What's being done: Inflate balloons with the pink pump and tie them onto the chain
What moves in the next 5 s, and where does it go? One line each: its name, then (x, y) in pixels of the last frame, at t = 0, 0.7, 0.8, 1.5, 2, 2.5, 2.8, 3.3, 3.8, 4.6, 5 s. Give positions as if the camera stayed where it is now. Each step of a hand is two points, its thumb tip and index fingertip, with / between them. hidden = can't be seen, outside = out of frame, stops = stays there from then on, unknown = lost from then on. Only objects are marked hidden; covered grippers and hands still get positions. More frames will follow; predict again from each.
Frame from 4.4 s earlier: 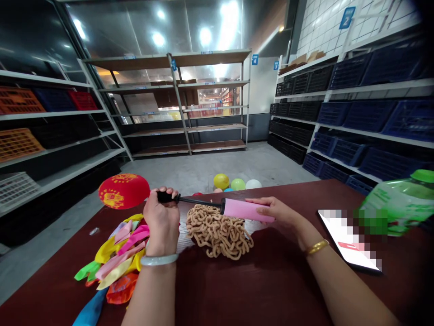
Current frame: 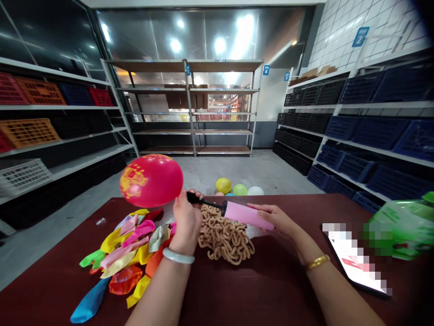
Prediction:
red balloon with gold print: (151, 181) (163, 178) (143, 182) (162, 180) (153, 185) (138, 182) (156, 185) (129, 181) (173, 174) (175, 177) (137, 175)
pink hand pump: (239, 213) (245, 210) (247, 210) (244, 212) (242, 214) (246, 214) (243, 215) (251, 214) (247, 214) (244, 218) (236, 222)
left hand: (189, 189)/(186, 192) (198, 191)/(195, 193) (186, 188)/(184, 190) (197, 190)/(195, 194) (196, 190)/(194, 194) (181, 187)/(178, 191) (199, 191)/(197, 195) (177, 187)/(175, 190) (207, 194)/(204, 197) (209, 195)/(208, 199) (182, 187)/(181, 190)
right hand: (255, 212)/(247, 205) (253, 212)/(244, 205) (257, 211)/(248, 205) (256, 211)/(247, 206) (256, 211)/(247, 206) (265, 211)/(255, 207) (256, 212)/(247, 207) (264, 210)/(254, 206) (254, 213)/(244, 206) (257, 211)/(248, 206) (270, 208)/(261, 204)

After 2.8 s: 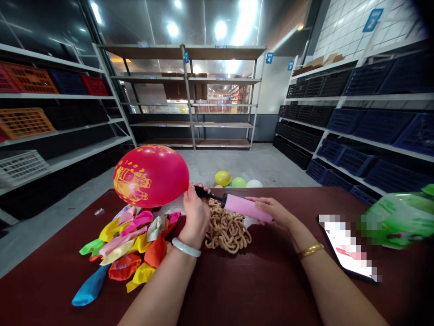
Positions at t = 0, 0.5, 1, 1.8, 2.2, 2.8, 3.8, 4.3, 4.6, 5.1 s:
red balloon with gold print: (151, 176) (124, 172) (169, 165) (171, 168) (132, 166) (159, 161) (165, 151) (201, 149) (197, 159) (211, 153)
pink hand pump: (239, 205) (248, 204) (243, 205) (240, 208) (232, 212) (222, 213) (259, 203) (266, 213) (269, 222) (269, 222)
left hand: (196, 183)/(194, 187) (174, 179)/(172, 181) (204, 186)/(201, 189) (206, 187)/(205, 191) (179, 178)/(177, 181) (196, 183)/(195, 186) (194, 181)/(196, 187) (209, 186)/(210, 190) (215, 188)/(215, 193) (212, 189)/(209, 197)
right hand: (254, 204)/(245, 199) (261, 202)/(252, 198) (251, 205)/(242, 198) (255, 202)/(246, 198) (267, 200)/(259, 196) (248, 210)/(240, 200) (274, 205)/(266, 201) (275, 218)/(272, 211) (261, 210)/(258, 202) (234, 215)/(233, 216)

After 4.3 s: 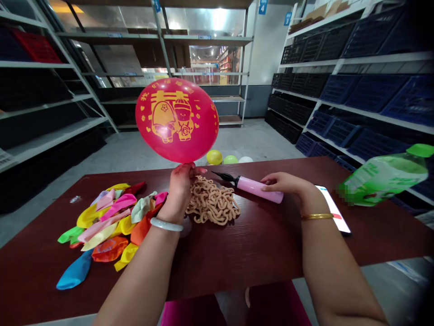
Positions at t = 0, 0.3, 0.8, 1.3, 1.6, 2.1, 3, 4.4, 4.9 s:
red balloon with gold print: (177, 120) (173, 133) (190, 125) (189, 134) (182, 129) (197, 146) (202, 139) (238, 181) (195, 133)
pink hand pump: (251, 186) (245, 196) stops
short beige cord piece: hidden hidden hidden (222, 180) (213, 169) (177, 149) (194, 164) (194, 148) (189, 152)
left hand: (191, 163)/(193, 167) (198, 165)/(199, 170) (195, 166)/(192, 175) (200, 169)/(194, 174) (204, 168)/(200, 174) (204, 170)/(198, 178) (187, 157)/(183, 170) (197, 170)/(198, 173) (186, 160)/(187, 171)
right hand: (262, 190)/(260, 184) (248, 184)/(245, 177) (221, 191)/(220, 192) (221, 171)/(223, 169) (213, 146)/(207, 154) (179, 130)/(182, 128) (209, 171)/(211, 178) (208, 134)/(206, 138) unknown

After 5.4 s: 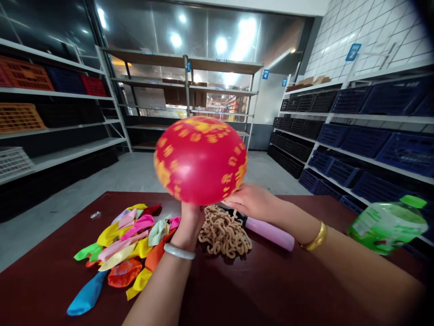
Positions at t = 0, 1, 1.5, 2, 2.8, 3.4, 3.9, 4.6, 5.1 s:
red balloon with gold print: (201, 161) (212, 169) (260, 230) (260, 227) (240, 189) stops
short beige cord piece: (218, 202) (223, 190) (226, 184) (218, 183) (204, 184) (203, 187) (204, 187) (207, 184) (210, 184)
left hand: (203, 183)/(200, 191) (213, 192)/(212, 198) (223, 190)/(221, 202) (224, 191)/(226, 196) (214, 188)/(216, 193) (212, 187)/(213, 194) (214, 187)/(218, 192) (216, 187)/(218, 196) (216, 188)/(220, 192)
right hand: (228, 203)/(231, 211) (235, 208)/(233, 213) (238, 177)/(239, 181) (225, 183)/(227, 186) (214, 185)/(211, 192) (214, 183)/(211, 189) (215, 185)/(217, 187) (218, 188)/(219, 192) (221, 186)/(222, 188)

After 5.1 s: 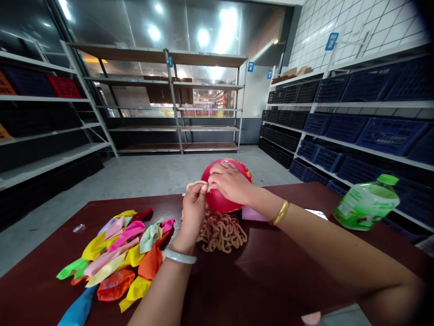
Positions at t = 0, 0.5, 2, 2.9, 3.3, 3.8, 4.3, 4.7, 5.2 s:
red balloon with gold print: (227, 186) (229, 188) (218, 180) (209, 164) (213, 160) (210, 166) (214, 166) (210, 168) (209, 159)
short beige cord piece: (199, 183) (200, 183) (200, 185) (202, 196) (202, 186) (205, 184) (205, 186) (204, 185) (203, 183)
left hand: (206, 187)/(211, 191) (206, 185)/(209, 196) (215, 191)/(216, 188) (213, 194)/(216, 191) (212, 188)/(213, 188) (213, 187)/(212, 187) (214, 190)/(216, 190) (212, 188)/(214, 188) (210, 187)/(211, 187)

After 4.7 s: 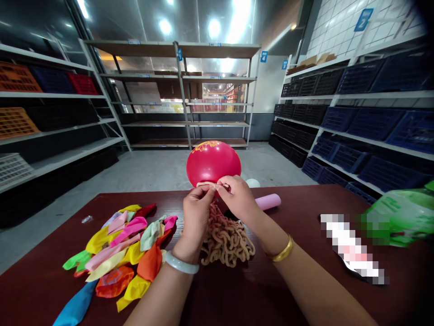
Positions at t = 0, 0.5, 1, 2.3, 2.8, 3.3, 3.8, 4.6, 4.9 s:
red balloon with gold print: (214, 165) (213, 155) (210, 154) (206, 153) (207, 155) (211, 146) (206, 148) (213, 156) (214, 153)
left hand: (215, 188)/(217, 188) (213, 186)/(214, 185) (213, 186)/(215, 187) (210, 186)/(213, 188) (210, 185)/(212, 188) (206, 183)/(207, 185) (217, 188)/(218, 189) (208, 184)/(209, 191) (200, 185)/(200, 188)
right hand: (218, 186)/(217, 189) (217, 184)/(212, 189) (218, 184)/(218, 187) (217, 185)/(216, 185) (221, 180)/(221, 184) (215, 188)/(217, 183) (218, 185)/(216, 188) (213, 191)/(212, 198) (211, 195)/(210, 200)

